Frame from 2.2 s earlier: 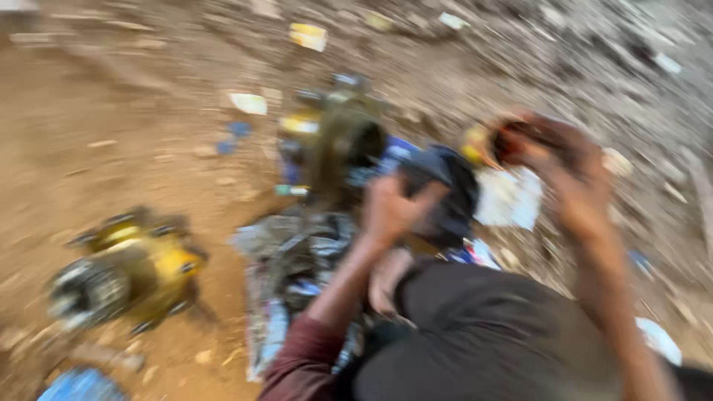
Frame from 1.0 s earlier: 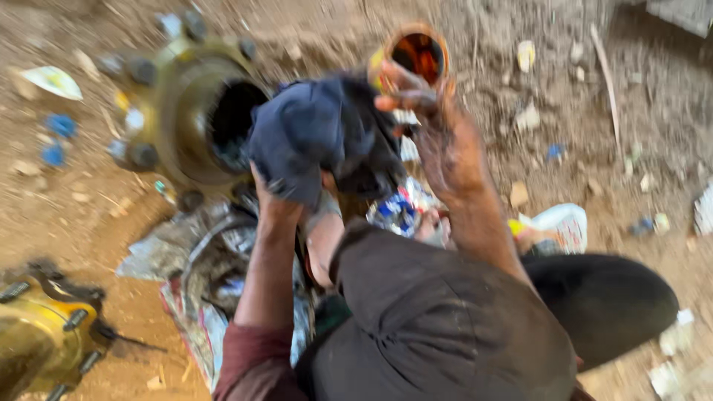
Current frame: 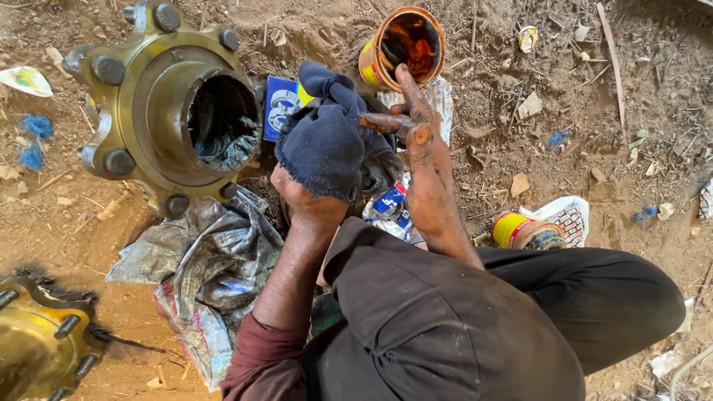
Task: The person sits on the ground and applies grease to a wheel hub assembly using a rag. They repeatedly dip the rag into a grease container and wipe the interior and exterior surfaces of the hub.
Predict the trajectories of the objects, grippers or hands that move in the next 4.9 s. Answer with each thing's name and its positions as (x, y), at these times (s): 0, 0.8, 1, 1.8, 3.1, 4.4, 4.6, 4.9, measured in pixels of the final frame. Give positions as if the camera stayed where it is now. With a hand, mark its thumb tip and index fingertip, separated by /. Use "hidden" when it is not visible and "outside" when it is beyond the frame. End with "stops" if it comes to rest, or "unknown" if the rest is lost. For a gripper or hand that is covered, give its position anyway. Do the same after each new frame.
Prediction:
dark blue rag: (329, 136) (330, 137) (326, 137) (326, 141) (326, 151) stops
left hand: (350, 141)/(345, 124) (355, 146)/(352, 121) (353, 151)/(352, 126) (349, 170)/(331, 148) (351, 168)/(302, 133) (346, 177)/(307, 147) stops
right hand: (430, 133)/(404, 75) (415, 129)/(407, 74) (412, 130)/(406, 73) (452, 97)/(374, 129) (373, 151)/(366, 141) (373, 157)/(365, 149) (372, 153)/(363, 147) (366, 153)/(357, 147)

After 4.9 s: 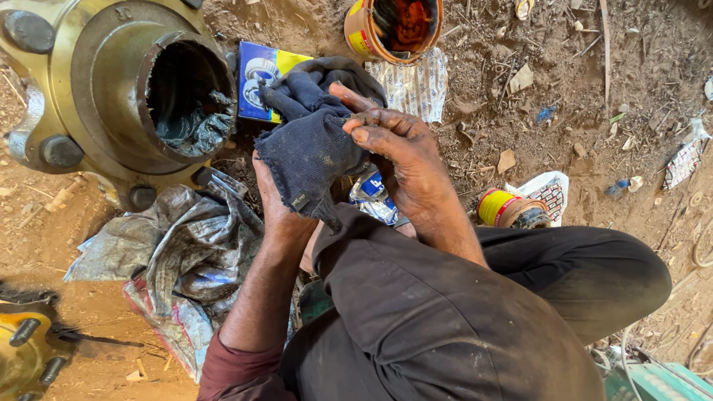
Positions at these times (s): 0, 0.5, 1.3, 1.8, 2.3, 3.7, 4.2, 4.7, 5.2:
dark blue rag: (310, 136) (310, 135) (309, 137) (308, 136) (311, 138) (315, 132) (316, 135) (282, 138) (282, 138)
left hand: (330, 161)/(286, 131) (333, 163)/(286, 131) (334, 167)/(281, 135) (331, 164)/(282, 134) (331, 166)/(290, 140) (283, 191)/(283, 175) (278, 194)/(278, 185) (82, 161)/(18, 144) outside
right hand: (360, 136)/(349, 129) (358, 140)/(348, 132) (351, 146)/(343, 130) (352, 146)/(344, 133) (354, 148)/(345, 132) (477, 69)/(388, 92) (465, 82)/(387, 107) (390, 91)/(376, 75) (239, 136)/(186, 87)

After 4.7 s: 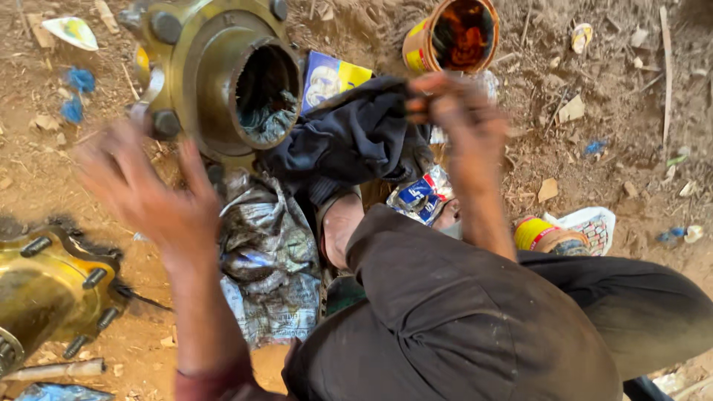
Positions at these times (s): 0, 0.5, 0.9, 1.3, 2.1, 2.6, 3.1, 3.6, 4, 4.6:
dark blue rag: (348, 139) (348, 139) (348, 139) (348, 139) (348, 139) (381, 140) (279, 262) (332, 223) stops
brass-colored wheel hub: (217, 80) (219, 79) (222, 82) (224, 80) (219, 81) (219, 84) (219, 84) (219, 77) (213, 78) (259, 99)
left hand: (186, 131)/(146, 111) (145, 33)/(115, 11) (148, 44)/(119, 16) (151, 46)/(124, 16) (202, 92)/(149, 48) (357, 172)/(383, 123) (236, 325)/(207, 285) (145, 11)/outside (122, 24)/outside (307, 161)/(299, 114)
right hand: (442, 102)/(432, 87) (300, 132)/(266, 84) (286, 142)/(273, 119) (292, 130)/(265, 92) (388, 114)/(347, 95) (497, 147)/(458, 125) (547, 172)/(515, 149) (586, 195)/(568, 171) (567, 200)/(546, 183) (554, 211)/(535, 180)

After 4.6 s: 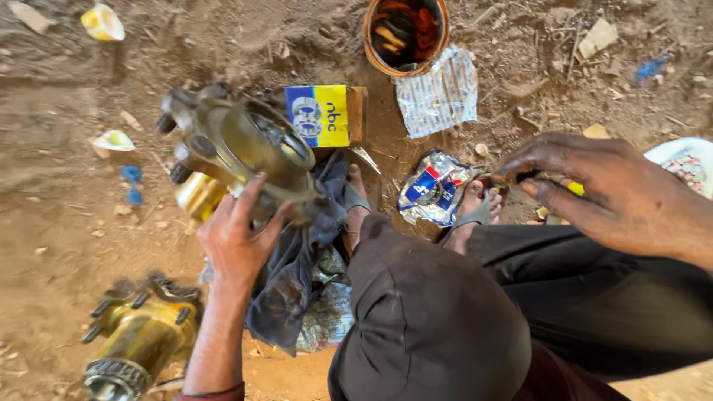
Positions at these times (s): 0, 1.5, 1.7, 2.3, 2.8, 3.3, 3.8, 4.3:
brass-colored wheel hub: (239, 154) (190, 133) (210, 123) (228, 120) (239, 130) (265, 130) (273, 132) (273, 132)
orange and yellow grease tub: (405, 33) (405, 33) (405, 33) (405, 26) (342, 29) (413, 22) (438, 43) (442, 121)
left hand: (283, 199)/(255, 167) (98, 87)/(99, 83) (136, 78)/(134, 83) (173, 25)/(205, 32) (235, 36)/outside (266, 14)/(274, 1) (287, 4)/outside (60, 65)/outside
right hand: (526, 196)/(500, 165) (485, 156)/(479, 119) (483, 103)/(517, 88) (416, 8)/outside outside outside (482, 3)/outside (564, 36)/outside

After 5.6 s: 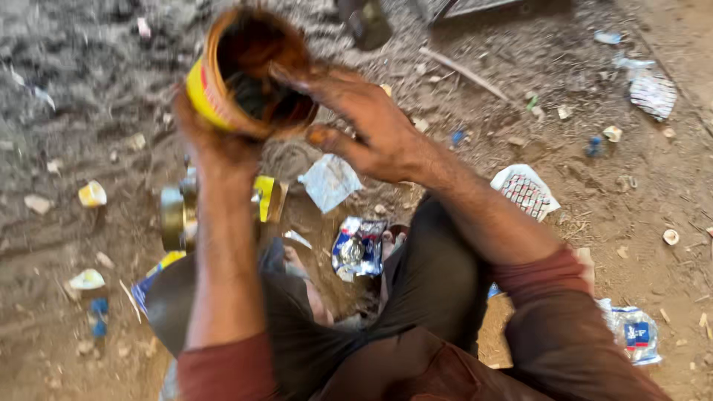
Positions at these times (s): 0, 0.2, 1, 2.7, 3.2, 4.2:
dark blue rag: (271, 258) (271, 258) (271, 258) (271, 258) (255, 349) (112, 357)
orange and yellow grease tub: (252, 74) (283, 109) (335, 163) stops
left hand: (165, 70)/(222, 37) (233, 110)/(280, 86) (316, 160)/(313, 156) (156, 322)/(111, 307) (220, 348)/(204, 351) (168, 361)/(180, 349)
right hand: (318, 135)/(289, 74) (346, 145)/(310, 100) (330, 189)/(311, 173) (357, 185)/(332, 167) (351, 177)/(327, 164) (241, 328)/(184, 342)

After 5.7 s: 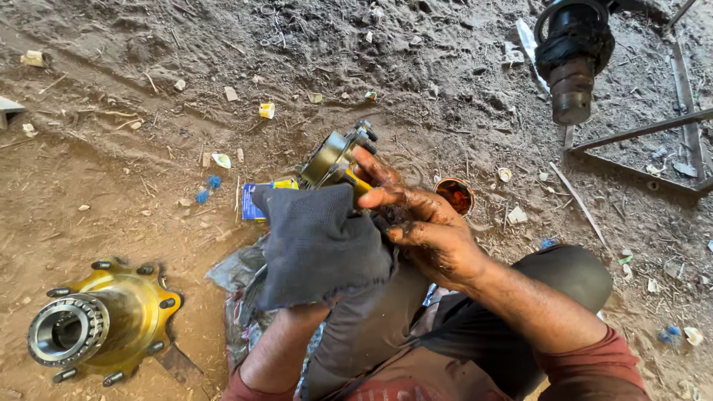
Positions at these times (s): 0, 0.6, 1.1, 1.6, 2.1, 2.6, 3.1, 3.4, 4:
dark blue rag: (323, 245) (305, 219) (372, 236) (275, 209) (315, 220) (272, 218) (259, 232) (272, 189) (124, 201)
left hand: (329, 230)/(337, 222) (296, 206)/(305, 196) (392, 222)/(403, 210) (311, 183)/(320, 167) (278, 211)/(283, 192) (271, 193)/(275, 173) (224, 194)/(234, 172) (315, 205)/(307, 182) (94, 189)/(110, 165)
right hand: (394, 239)/(365, 208) (455, 200)/(415, 185) (466, 166)/(410, 117) (344, 299)/(329, 209) (267, 286)/(228, 203) (262, 184)/(306, 86) (285, 233)/(250, 167) (292, 221)/(254, 188) (260, 203)/(249, 196)

